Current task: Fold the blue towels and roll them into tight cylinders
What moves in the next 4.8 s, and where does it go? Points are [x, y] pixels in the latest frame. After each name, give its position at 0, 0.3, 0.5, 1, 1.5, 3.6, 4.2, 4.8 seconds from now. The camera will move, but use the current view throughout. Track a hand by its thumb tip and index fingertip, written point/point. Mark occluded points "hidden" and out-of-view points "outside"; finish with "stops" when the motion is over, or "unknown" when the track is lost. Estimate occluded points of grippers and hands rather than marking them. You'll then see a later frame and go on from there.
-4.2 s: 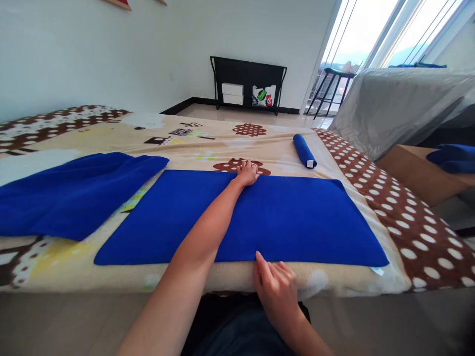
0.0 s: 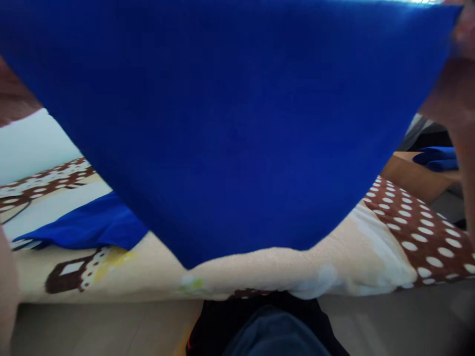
blue towel: hidden [248, 234] [251, 171] [253, 200] [255, 214] stops

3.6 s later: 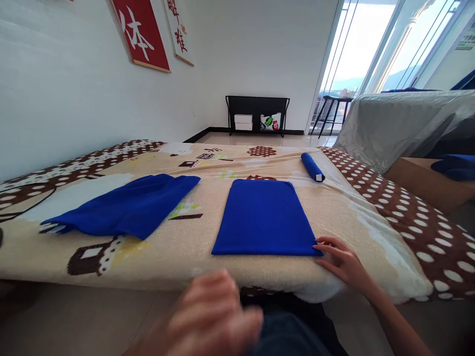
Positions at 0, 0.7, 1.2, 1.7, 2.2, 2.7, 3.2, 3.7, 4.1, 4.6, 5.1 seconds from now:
left hand: [236, 302]/[261, 292] [216, 257]/[225, 252] [264, 235]/[267, 220] [244, 217]/[243, 215] [251, 186]/[249, 181] [258, 191]/[258, 185] [263, 216]/[267, 206] [229, 261]/[237, 240] [215, 260]/[228, 243] [215, 256]/[226, 248] [210, 256]/[221, 248]
right hand: [319, 260]/[313, 249] [326, 261]/[318, 257] [271, 235]/[269, 219] [278, 219]/[274, 214] [273, 187]/[276, 182] [269, 191]/[272, 184] [267, 216]/[264, 207] [294, 259]/[286, 238] [318, 258]/[302, 245] [319, 256]/[306, 249] [320, 255]/[311, 247]

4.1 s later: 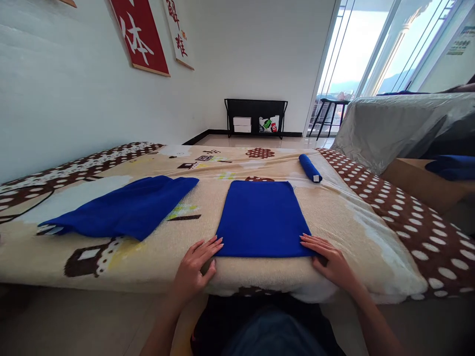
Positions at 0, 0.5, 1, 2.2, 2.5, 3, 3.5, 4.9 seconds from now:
left hand: [212, 260]/[225, 242] [213, 255]/[223, 247] [207, 256]/[219, 248] [210, 247]/[215, 235] [212, 248]/[221, 249] [228, 249]/[235, 246] [271, 278]/[277, 252] [212, 253]/[218, 247]
right hand: [315, 257]/[299, 244] [315, 255]/[303, 248] [317, 254]/[308, 246] [314, 247]/[313, 237] [317, 250]/[312, 243] [314, 252]/[310, 248] [310, 253]/[307, 242] [316, 256]/[309, 249]

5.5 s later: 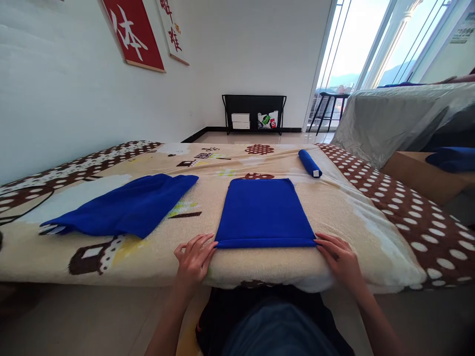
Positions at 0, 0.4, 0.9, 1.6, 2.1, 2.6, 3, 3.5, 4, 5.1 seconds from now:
left hand: [214, 248]/[220, 242] [207, 257]/[215, 253] [212, 256]/[217, 257] [254, 262]/[264, 247] [241, 260]/[254, 245] [237, 254]/[244, 243] [248, 255]/[258, 243] [227, 246]/[230, 234] [264, 254]/[270, 239] [217, 244]/[217, 249]
right hand: [319, 248]/[314, 242] [326, 255]/[319, 251] [324, 255]/[320, 254] [281, 258]/[269, 246] [294, 256]/[284, 241] [289, 255]/[284, 239] [284, 256]/[279, 242] [296, 247]/[297, 231] [278, 252]/[274, 236] [317, 243]/[317, 245]

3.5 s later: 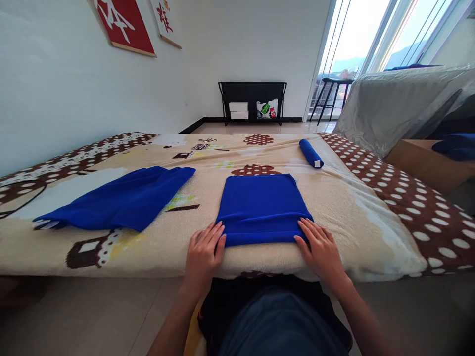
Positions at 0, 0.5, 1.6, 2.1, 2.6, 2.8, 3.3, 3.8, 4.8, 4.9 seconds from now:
left hand: [225, 239]/[228, 227] [264, 247]/[269, 231] [215, 238]/[216, 242] [257, 236]/[265, 225] [223, 228]/[226, 217] [209, 236]/[213, 228] [212, 250]/[224, 237] [212, 240]/[217, 235] [241, 234]/[244, 222] [231, 234]/[235, 223]
right hand: [296, 238]/[297, 222] [278, 244]/[273, 228] [317, 234]/[317, 236] [276, 239]/[266, 229] [304, 228]/[303, 213] [316, 235]/[311, 223] [319, 241]/[312, 228] [320, 233]/[313, 228] [294, 233]/[287, 221] [305, 232]/[298, 220]

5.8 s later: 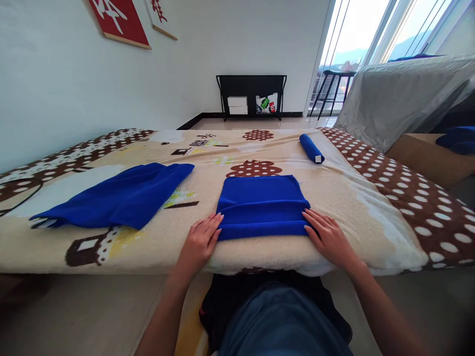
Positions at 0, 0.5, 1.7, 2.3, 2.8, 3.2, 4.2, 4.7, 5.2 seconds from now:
left hand: [220, 233]/[227, 217] [214, 240]/[222, 227] [211, 236]/[215, 224] [206, 236]/[212, 226] [207, 235]/[210, 226] [257, 238]/[270, 227] [237, 225]/[237, 217] [261, 226]/[264, 214] [213, 231]/[220, 218]
right hand: [307, 229]/[301, 214] [315, 235]/[307, 219] [314, 232]/[311, 216] [318, 229]/[313, 221] [322, 227]/[315, 227] [276, 240]/[266, 227] [289, 226]/[288, 214] [268, 226]/[264, 215] [311, 229]/[304, 216]

